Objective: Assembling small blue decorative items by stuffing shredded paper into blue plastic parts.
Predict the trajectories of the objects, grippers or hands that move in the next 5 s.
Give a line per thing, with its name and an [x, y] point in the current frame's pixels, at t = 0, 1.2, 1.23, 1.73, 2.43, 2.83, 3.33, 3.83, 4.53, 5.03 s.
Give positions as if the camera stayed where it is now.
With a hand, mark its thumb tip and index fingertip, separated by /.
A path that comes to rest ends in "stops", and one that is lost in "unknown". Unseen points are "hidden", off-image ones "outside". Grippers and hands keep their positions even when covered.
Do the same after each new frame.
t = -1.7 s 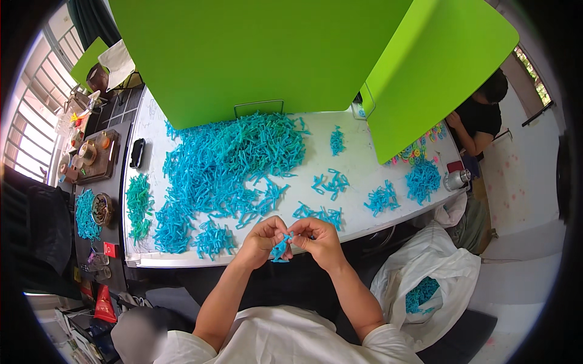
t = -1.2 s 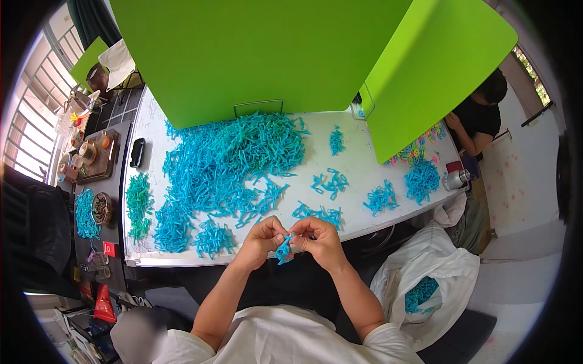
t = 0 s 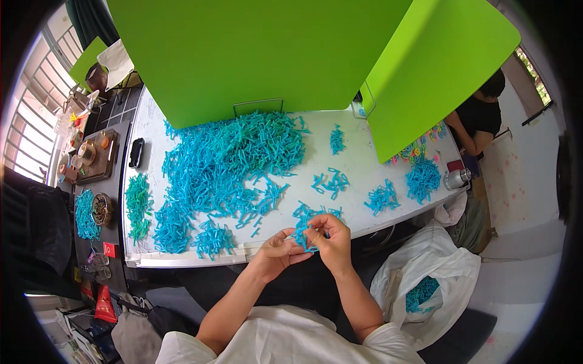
blue plastic link cluster: [302, 237] [328, 216] [331, 217] [331, 217] hidden hidden hidden hidden hidden hidden
blue plastic link cluster: hidden [284, 238] [283, 236] [269, 229] [277, 247] [278, 245] [286, 246] [290, 259] [306, 249] hidden
left hand: [292, 239]/[299, 229] [285, 248]/[288, 229] [284, 246]/[287, 228] [274, 235]/[275, 225] [270, 250]/[275, 244] [269, 245]/[272, 239] [274, 245]/[276, 244] [288, 249]/[287, 248] [300, 243]/[301, 242] [319, 240]/[324, 235]
right hand: [306, 231]/[311, 226] [335, 219]/[339, 214] [336, 220]/[339, 215] [313, 247]/[309, 236] [308, 244]/[302, 235] [310, 240]/[301, 239] [306, 242]/[303, 238] [298, 253]/[295, 247] [320, 242]/[318, 238] [346, 228]/[331, 226]

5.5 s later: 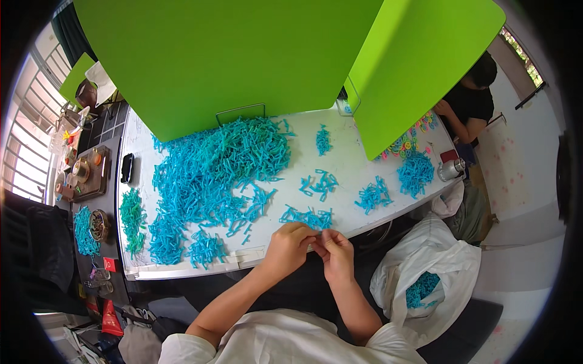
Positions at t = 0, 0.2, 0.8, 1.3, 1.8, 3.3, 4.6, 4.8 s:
blue plastic link cluster: [307, 185] [307, 185] [304, 203] [295, 244] [292, 265] hidden hidden hidden
left hand: [310, 235]/[310, 234] [303, 202]/[303, 199] [295, 206]/[293, 198] [289, 246]/[286, 241] [290, 254]/[285, 252] [301, 228]/[299, 222] [235, 241]/[231, 242] [226, 247]/[221, 249]
right hand: [325, 234]/[323, 232] [340, 228]/[338, 228] [324, 240]/[324, 233] [303, 252]/[305, 244] [303, 259]/[304, 251] [317, 234]/[320, 228] [274, 283]/[272, 281] [277, 286]/[274, 283]

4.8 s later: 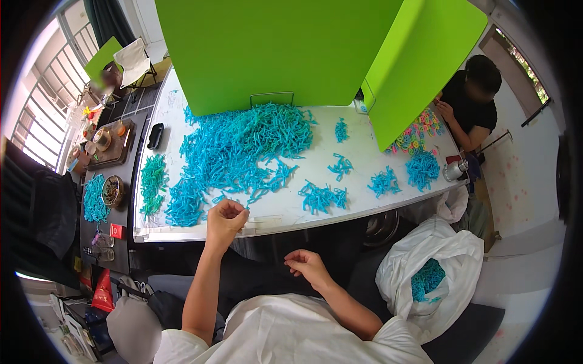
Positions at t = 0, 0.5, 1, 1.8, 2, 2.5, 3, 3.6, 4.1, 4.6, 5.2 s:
blue plastic link cluster: hidden hidden hidden hidden hidden hidden [282, 216] [283, 207] [283, 207] [283, 207] [296, 212]
left hand: [247, 211]/[242, 212] [241, 222]/[237, 224] [235, 225]/[231, 227] [205, 230]/[200, 236] [207, 233]/[201, 237] [226, 224]/[221, 227] [245, 220]/[241, 222] [271, 225]/[270, 218] [274, 227]/[276, 216] [276, 221]/[274, 216] [285, 222]/[284, 217]
right hand: [288, 262]/[286, 259] [291, 262]/[289, 260] [291, 245]/[293, 243] [277, 178]/[272, 171] [275, 184]/[270, 178] [284, 237]/[277, 231] [289, 217]/[291, 217] [297, 209]/[291, 209] [281, 230]/[282, 230] [296, 230]/[297, 225] [306, 218]/[307, 215]

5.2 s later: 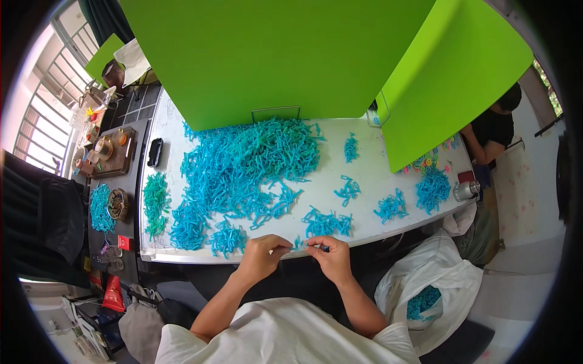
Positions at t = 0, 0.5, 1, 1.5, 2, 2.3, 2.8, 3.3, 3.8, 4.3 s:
blue plastic link cluster: [298, 243] [298, 259] [302, 261] hidden hidden hidden hidden hidden hidden hidden
blue plastic link cluster: hidden [341, 193] [341, 193] [341, 193] [340, 193] [340, 193] [310, 244] [306, 255] [304, 257] hidden
left hand: [286, 251]/[286, 247] [294, 250]/[295, 249] [299, 252]/[299, 254] [312, 230]/[313, 225] [346, 208]/[340, 205] [335, 199]/[332, 197] [306, 234]/[307, 233] [307, 245]/[307, 245] [304, 247]/[305, 248] [304, 233]/[305, 227]
right hand: [308, 248]/[309, 245] [304, 255]/[306, 251] [305, 259]/[305, 253] [349, 241]/[345, 232] [363, 236]/[363, 230] [363, 234]/[361, 229] [325, 243]/[326, 237] [316, 251]/[316, 245] [312, 253]/[313, 247] [334, 243]/[334, 239]

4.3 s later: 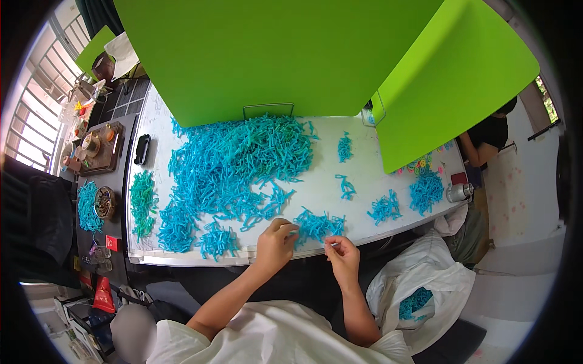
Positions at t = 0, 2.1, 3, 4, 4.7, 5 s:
left hand: [296, 235]/[297, 229] [258, 251]/[257, 249] [256, 246]/[255, 243] [254, 237]/[260, 235] [264, 240]/[270, 237] [264, 239]/[269, 236]
right hand: [326, 245]/[327, 241] [266, 197]/[266, 195] [265, 203]/[270, 194] [280, 239]/[277, 229] [292, 235]/[285, 229] [290, 237]/[285, 231]

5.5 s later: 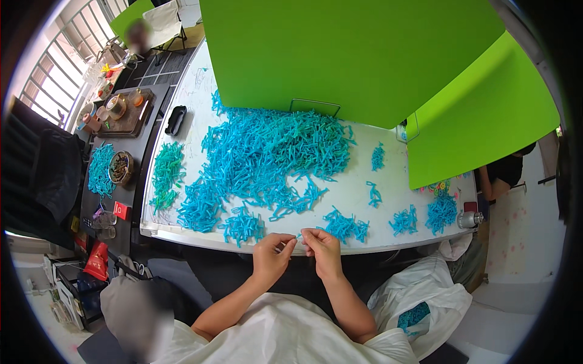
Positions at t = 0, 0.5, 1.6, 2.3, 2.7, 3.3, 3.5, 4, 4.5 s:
blue plastic link cluster: [374, 199] [374, 199] [374, 199] [374, 199] [359, 195] [312, 257] [310, 258] [312, 262] [319, 237]
left hand: [294, 241]/[292, 238] [294, 243]/[291, 242] [278, 205]/[278, 204] [366, 185]/[366, 180] [349, 199]/[350, 194] [311, 246]/[310, 244] [311, 247]/[310, 246] [309, 253]/[308, 254] [315, 233]/[315, 231]
right hand: [306, 232]/[303, 233] [303, 231]/[299, 231] [316, 226]/[309, 227] [369, 248]/[366, 243] [369, 245]/[368, 243] [322, 251]/[322, 246] [321, 252]/[321, 247] [318, 257]/[320, 255] [355, 247]/[354, 238]

